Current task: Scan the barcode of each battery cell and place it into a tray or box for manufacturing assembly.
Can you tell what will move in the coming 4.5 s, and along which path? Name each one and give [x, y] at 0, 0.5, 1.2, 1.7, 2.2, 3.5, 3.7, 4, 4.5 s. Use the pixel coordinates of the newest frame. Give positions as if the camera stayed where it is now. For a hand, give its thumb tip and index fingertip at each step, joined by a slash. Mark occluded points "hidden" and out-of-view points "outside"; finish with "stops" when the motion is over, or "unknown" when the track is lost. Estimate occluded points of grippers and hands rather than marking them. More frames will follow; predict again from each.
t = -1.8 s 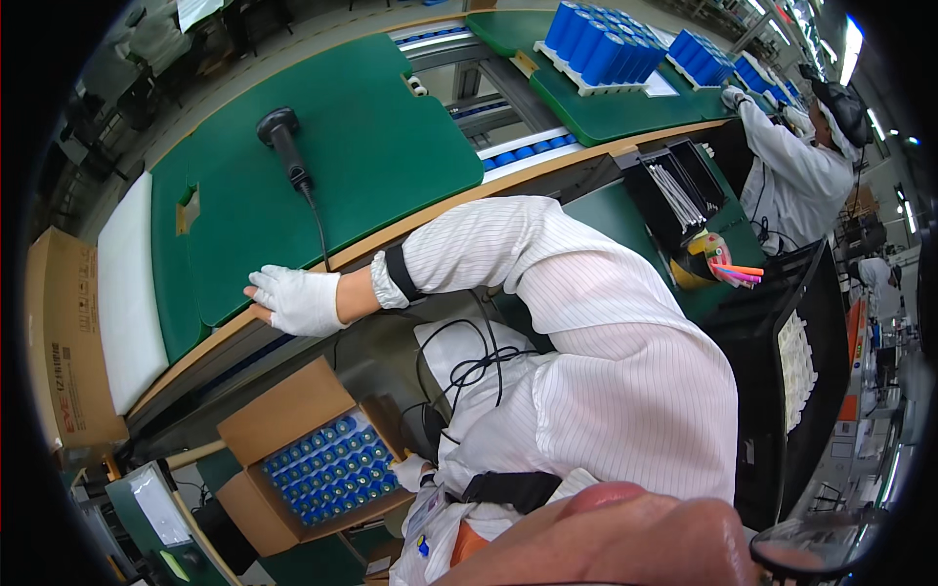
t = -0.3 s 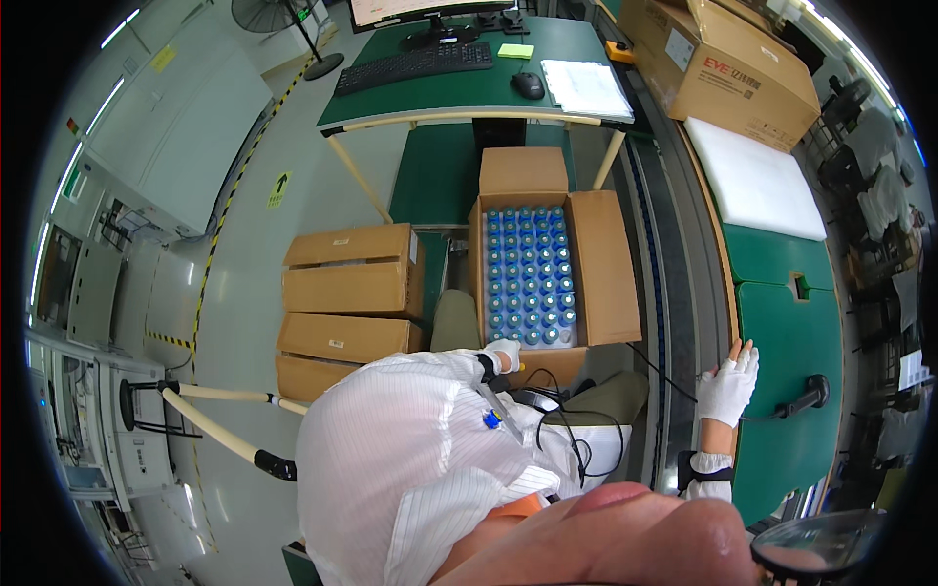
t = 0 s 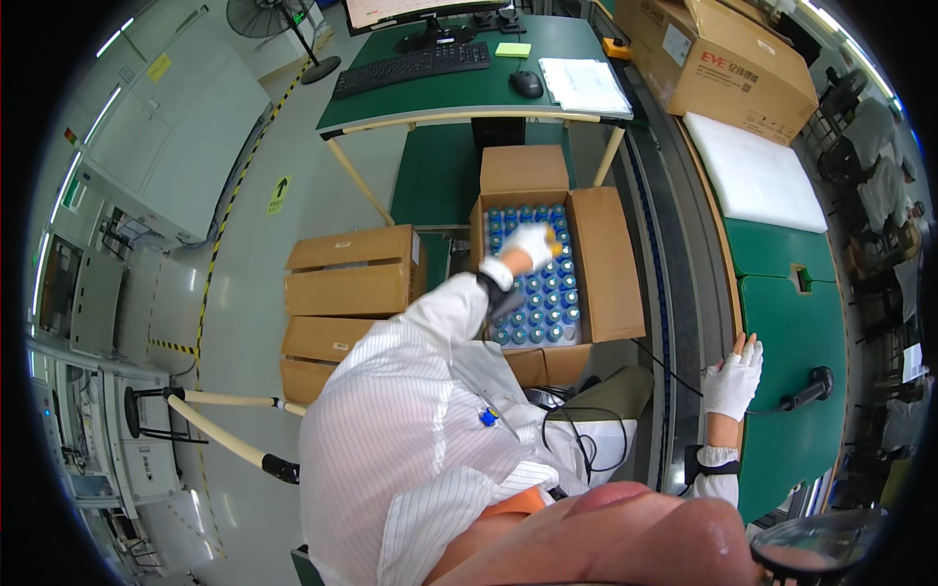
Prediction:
black handheld barcode scanner: [811, 391] [811, 391] [811, 391] [811, 391] [811, 391] [821, 396] [852, 404] [905, 421] [895, 400]
left hand: [556, 251]/[548, 241] [540, 91]/[512, 75] [541, 93]/[513, 81] [545, 94]/[517, 84] [546, 93]/[518, 84] [488, 127]/[478, 95] [487, 132]/[477, 97] [487, 137]/[474, 104] [486, 137]/[473, 104]

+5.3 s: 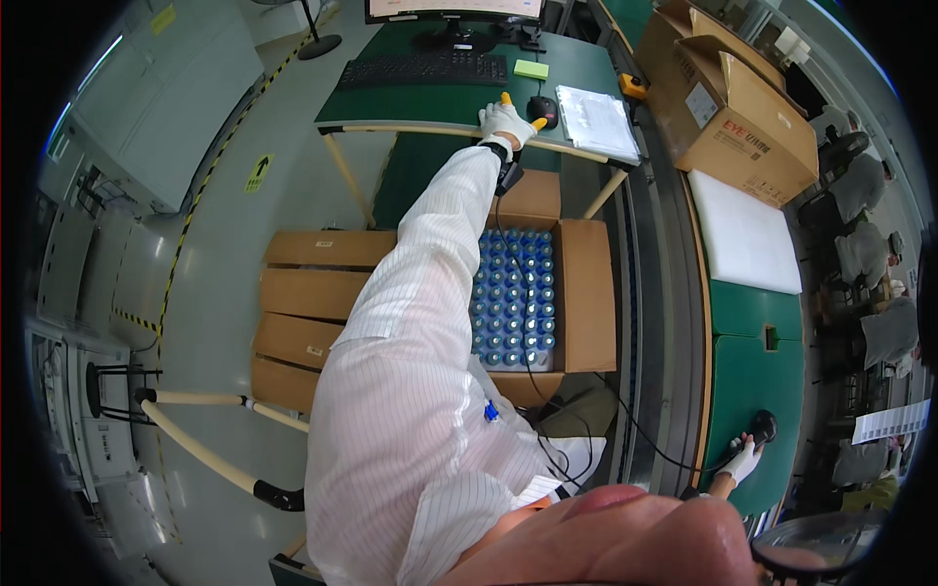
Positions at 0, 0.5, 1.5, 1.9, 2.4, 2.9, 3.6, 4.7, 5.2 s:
black handheld barcode scanner: [758, 434] [756, 439] [758, 437] [758, 437] [751, 432] [757, 469] [764, 445] [760, 436] [762, 446]
left hand: [545, 124]/[506, 104] [559, 123]/[537, 102] [558, 123]/[539, 107] [555, 124]/[538, 108] [557, 135]/[540, 107] [525, 379]/[533, 359] [497, 377]/[497, 361] [492, 381]/[491, 358] [493, 371]/[495, 352]
right hand: [752, 435]/[759, 434] [750, 440]/[760, 443] [751, 440]/[760, 443] [751, 439]/[761, 444] [748, 428]/[755, 423] [750, 462]/[760, 470] [753, 448]/[770, 447] [735, 436]/[756, 429] [738, 446]/[757, 438]

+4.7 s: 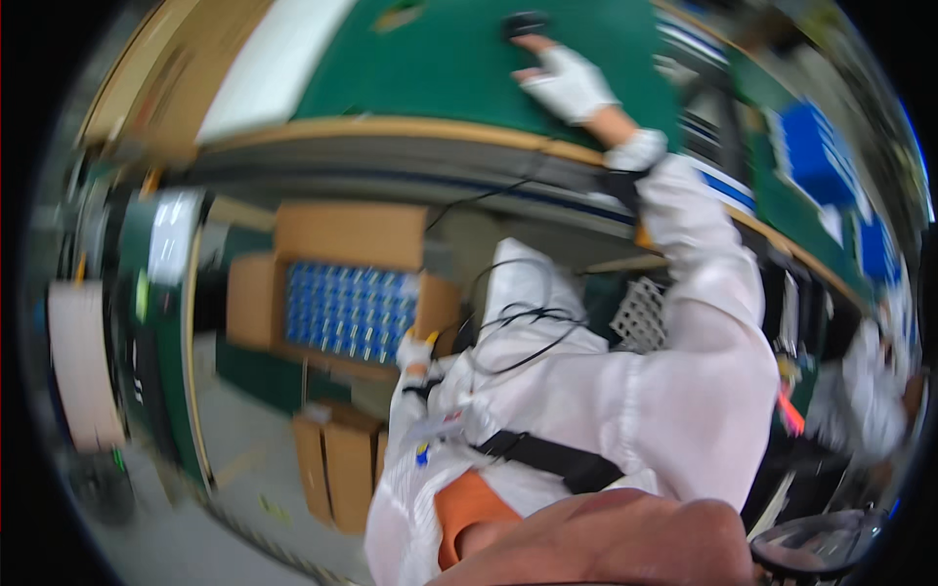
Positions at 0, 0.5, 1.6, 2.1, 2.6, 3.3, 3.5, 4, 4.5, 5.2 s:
black handheld barcode scanner: [531, 35] [547, 32] [634, 57] stops
white plastic cell tray with round holes: hidden hidden hidden [782, 464] [781, 463] [792, 451] [829, 476] [807, 87] [389, 193] [390, 264]
left hand: [437, 336]/[415, 331] [429, 330]/[411, 324] [442, 315]/[430, 307] [439, 316]/[429, 308] [436, 316]/[425, 310] [435, 319]/[425, 315] [435, 320]/[425, 316] [426, 318]/[414, 317] [317, 277]/[316, 230] [295, 323]/[309, 283]

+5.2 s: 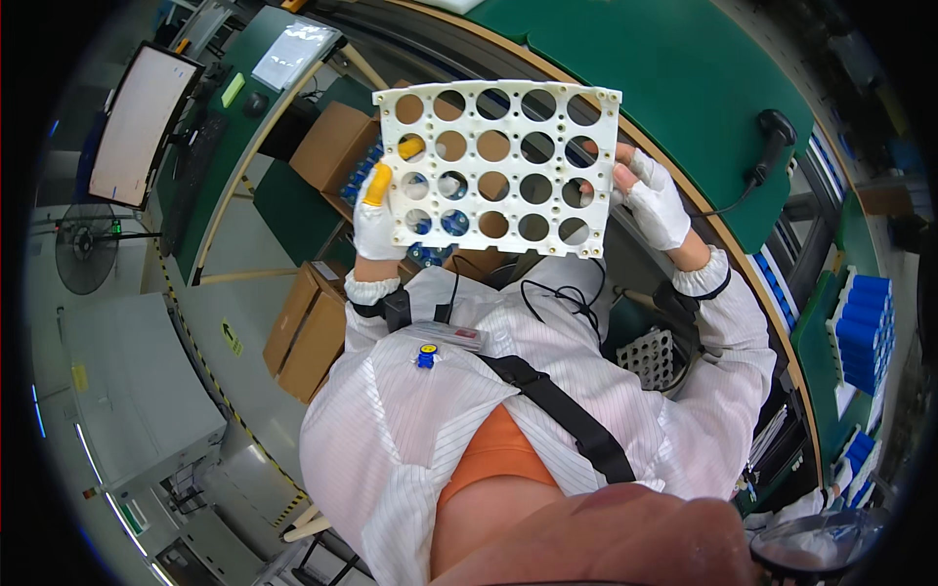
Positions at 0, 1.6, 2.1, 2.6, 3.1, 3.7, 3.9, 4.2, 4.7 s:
white plastic cell tray with round holes: [495, 167] [540, 174] [560, 134] [674, 52] [677, 59] stops
left hand: [378, 170]/[408, 147] [448, 173]/[464, 149] [449, 137]/[450, 109] [475, 227]/[471, 220] [467, 259]/[460, 245] [467, 248]/[461, 246] stops
right hand: [615, 162]/[591, 147] [673, 121]/[623, 126] [638, 129]/[615, 133] [669, 90]/[683, 58] [646, 96]/[644, 64] [619, 115]/[610, 94] stops

